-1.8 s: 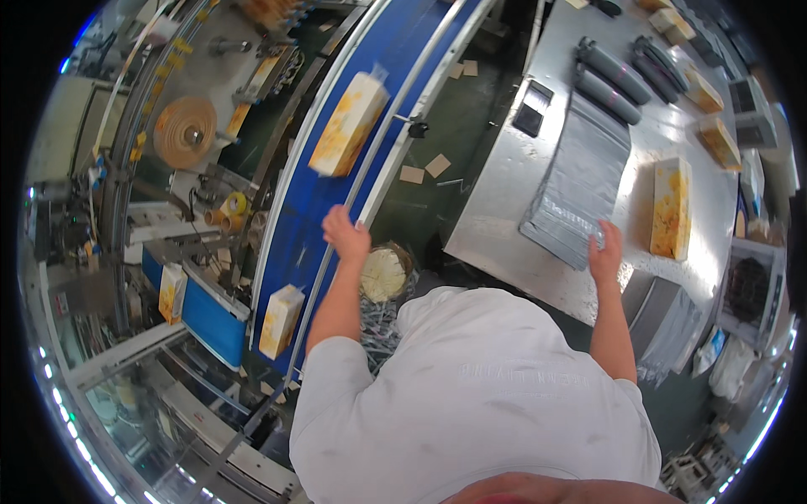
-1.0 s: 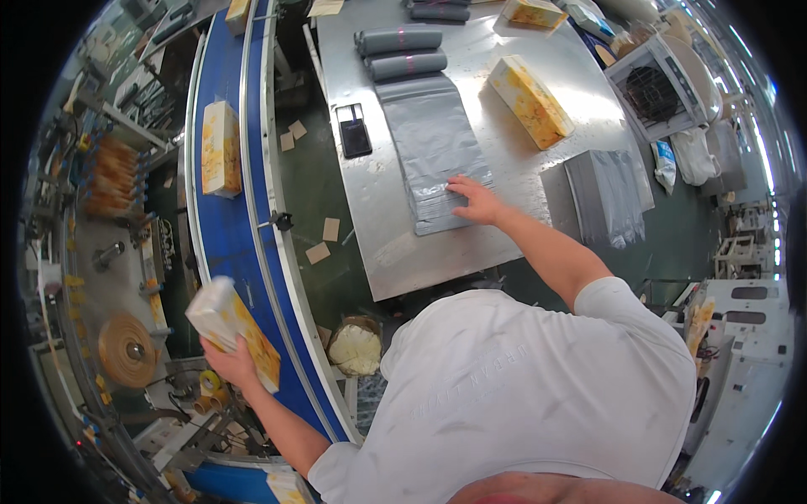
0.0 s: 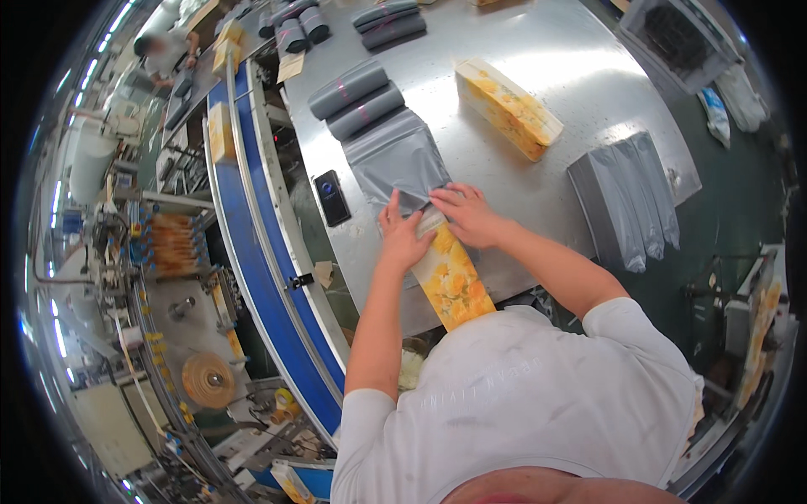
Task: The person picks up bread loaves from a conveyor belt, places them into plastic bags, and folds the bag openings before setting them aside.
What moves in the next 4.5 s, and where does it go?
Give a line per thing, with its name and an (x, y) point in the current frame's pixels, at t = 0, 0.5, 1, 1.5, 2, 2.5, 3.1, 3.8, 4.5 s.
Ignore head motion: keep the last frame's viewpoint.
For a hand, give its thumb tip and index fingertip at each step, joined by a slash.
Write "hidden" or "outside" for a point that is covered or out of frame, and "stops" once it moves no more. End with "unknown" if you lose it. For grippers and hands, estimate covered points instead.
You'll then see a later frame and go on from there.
yellow and white loaf pack: (448, 271) (441, 268) (453, 302) hidden hidden hidden hidden hidden hidden
gray plastic bag: (398, 164) (373, 187) (431, 237) (419, 213) (453, 265) (424, 210) (425, 222) (424, 225) (426, 233)
left hand: (427, 233)/(415, 213) (398, 251)/(384, 238) (421, 303)/(419, 301) (419, 302)/(419, 301) (450, 303)/(437, 278) (437, 276)/(420, 265) (438, 308)/(437, 307) (443, 305)/(442, 306) (416, 305)/(423, 295)
right hand: (452, 226)/(434, 206) (447, 217)/(449, 216) (489, 289)/(489, 287) (421, 301)/(420, 294) (503, 312)/(507, 310) (467, 311)/(471, 308) (461, 302)/(457, 294) (443, 302)/(445, 298) (562, 292)/(552, 278)

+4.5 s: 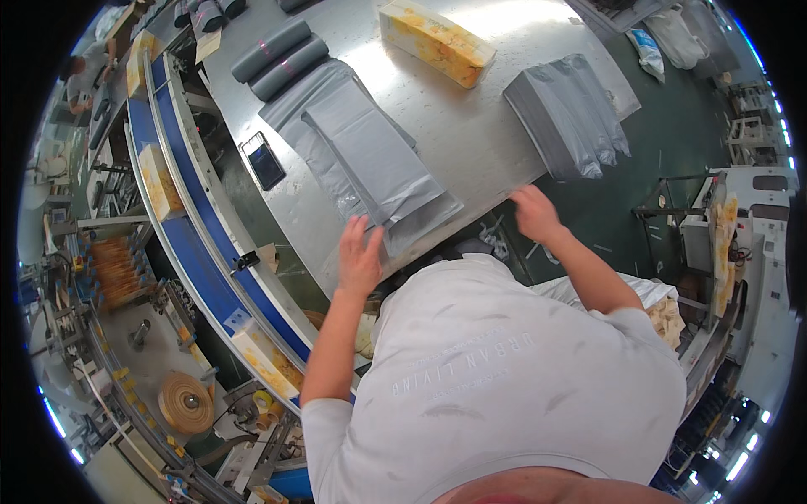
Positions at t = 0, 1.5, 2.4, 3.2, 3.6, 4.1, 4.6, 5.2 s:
gray plastic bag: (376, 157) (488, 127) (588, 121) stops
yellow and white loaf pack: hidden hidden hidden (287, 381) (248, 343) (392, 197) (399, 213) (407, 209)
gray plastic bag: (342, 134) (342, 134) (342, 134) (342, 134) (342, 134) (342, 134) (326, 116) (323, 114)
left hand: (374, 246)/(380, 233) (404, 201)/(387, 173) (396, 215)/(380, 181) (298, 380)/(278, 389) (258, 345)/(240, 351) (366, 211)/(341, 197) (352, 184)/(343, 166) (377, 177)/(354, 163)
right hand: (524, 213)/(512, 200) (509, 179)/(525, 157) (558, 124)/(568, 110) (394, 194)/(374, 167) (381, 181)/(377, 161) (390, 197)/(388, 160) (391, 155)/(374, 146) (390, 150)/(369, 133)

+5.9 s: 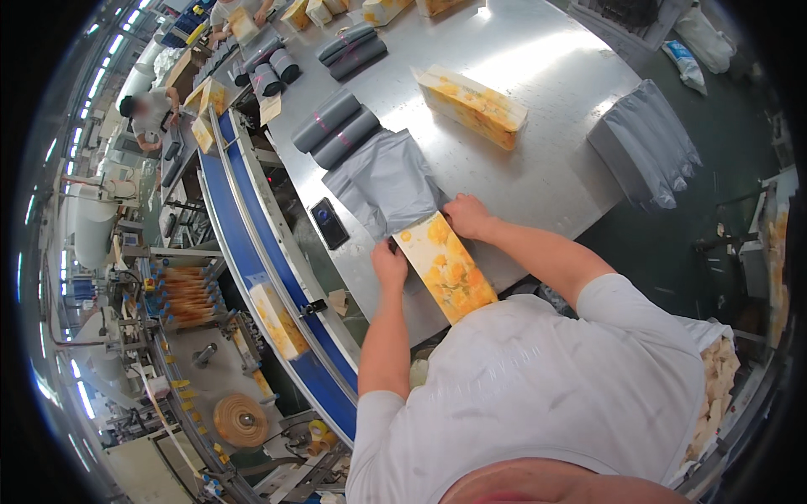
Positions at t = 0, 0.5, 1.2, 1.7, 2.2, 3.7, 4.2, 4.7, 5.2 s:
gray plastic bag: (388, 185) (414, 217) (422, 211) (421, 216) (417, 210) (615, 181) stops
yellow and white loaf pack: hidden hidden hidden hidden hidden (350, 440) (340, 405) (289, 334) (429, 275)
left hand: (398, 247)/(394, 245) (428, 296)/(424, 298) (427, 302)/(427, 300) (419, 301)/(426, 292) (411, 284)/(407, 282) (405, 314)/(399, 306) (359, 410)/(337, 412) (308, 330)/(286, 324) (397, 241)/(374, 230)
right hand: (451, 221)/(452, 218) (488, 271)/(487, 269) (446, 307)/(449, 303) (516, 271)/(499, 261) (476, 252)/(479, 253) (522, 245)/(518, 225) (502, 260)/(499, 247) (467, 237)/(470, 208) (452, 263)/(449, 241)

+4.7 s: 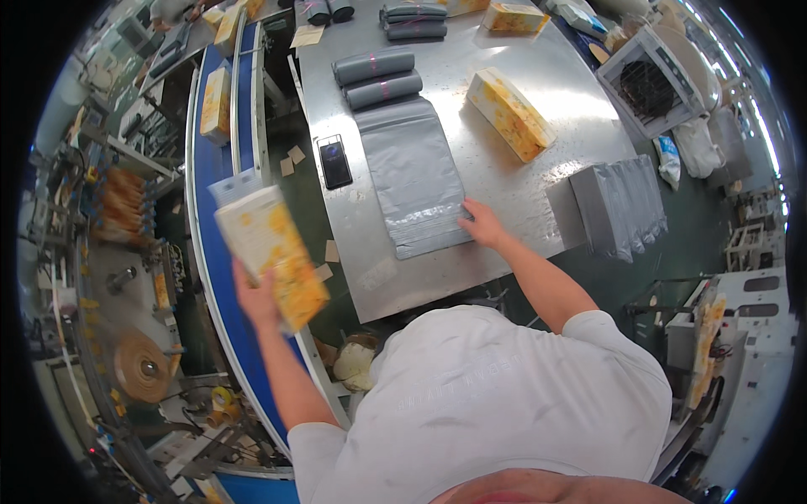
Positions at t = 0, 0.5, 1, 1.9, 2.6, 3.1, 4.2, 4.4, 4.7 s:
yellow and white loaf pack: (272, 256) (443, 236) (460, 244) (451, 250) (434, 244) hidden hidden hidden hidden
gray plastic bag: (415, 179) (415, 179) (432, 137) (479, 170) (414, 182) (420, 184) (414, 192) (424, 192) (415, 180)
left hand: (277, 267)/(250, 253) (404, 201)/(380, 184) (432, 208)/(419, 186) (415, 230)/(412, 224) (405, 261)/(399, 259) (400, 277)/(400, 282) (404, 285)/(406, 287) (396, 284)/(398, 275) (403, 263)/(412, 257)
right hand: (464, 221)/(472, 197) (452, 237)/(451, 217) (460, 211)/(447, 183) (478, 247)/(478, 247) (473, 263)/(471, 262) (427, 271)/(423, 260) (488, 280)/(489, 277) (547, 304)/(545, 294) (476, 246)/(461, 239)

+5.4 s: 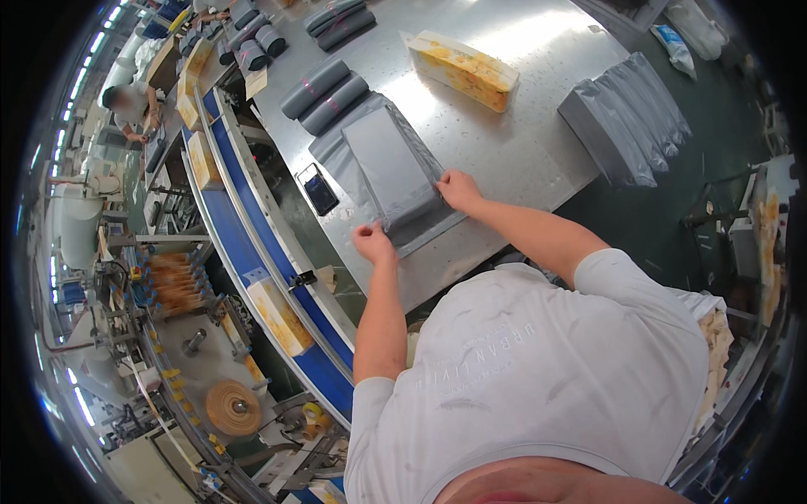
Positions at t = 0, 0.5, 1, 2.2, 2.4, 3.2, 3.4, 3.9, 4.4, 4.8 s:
gray plastic bag: (391, 168) (441, 163) (588, 147) stops
yellow and white loaf pack: hidden hidden hidden (362, 418) (349, 391) (432, 238) (437, 244) (448, 248) (438, 242) hidden
gray plastic bag: hidden (389, 164) (389, 164) (389, 164) (389, 164) (389, 164) (385, 148) (392, 159) (393, 158) (400, 179)
left hand: (368, 223)/(367, 228) (436, 224)/(414, 195) (430, 220)/(419, 194) (365, 414)/(343, 417) (356, 394)/(332, 398) (398, 212)/(368, 207) (388, 205)/(366, 192) (416, 215)/(391, 210) (406, 231)/(398, 229) (420, 257)/(417, 256)
right hand: (435, 183)/(442, 181) (479, 185)/(487, 173) (588, 189)/(597, 166) (434, 204)/(427, 182) (441, 204)/(435, 184) (444, 224)/(440, 205) (443, 198)/(429, 187) (453, 208)/(434, 196) (455, 204)/(459, 202) (485, 226)/(487, 224)

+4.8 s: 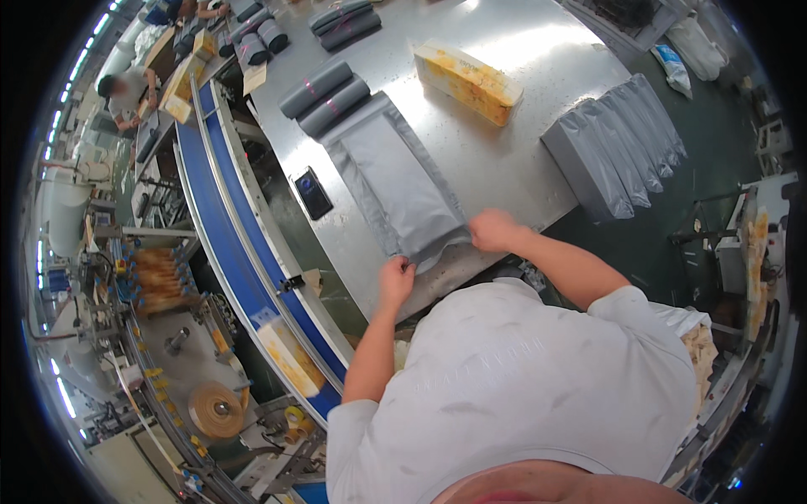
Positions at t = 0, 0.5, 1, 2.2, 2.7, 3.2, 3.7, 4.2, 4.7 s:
gray plastic bag: (398, 186) (400, 175) (405, 187) (403, 173) (562, 182) stops
yellow and white loaf pack: hidden hidden hidden hidden hidden (373, 467) (373, 467) (342, 417) (269, 313)
left hand: (412, 266)/(409, 265) (409, 271)/(411, 268) (405, 280)/(404, 265) (421, 237)/(406, 222) (431, 255)/(418, 222) (374, 304)/(360, 291) (348, 418)/(335, 424) (352, 416)/(332, 417) (271, 317)/(231, 306)
right hand: (480, 240)/(482, 237) (412, 269)/(411, 263) (577, 294)/(577, 288) (435, 203)/(442, 190) (558, 223)/(563, 198) (458, 219)/(451, 197) (435, 221)/(422, 199) (444, 224)/(427, 202) (423, 230)/(422, 201)

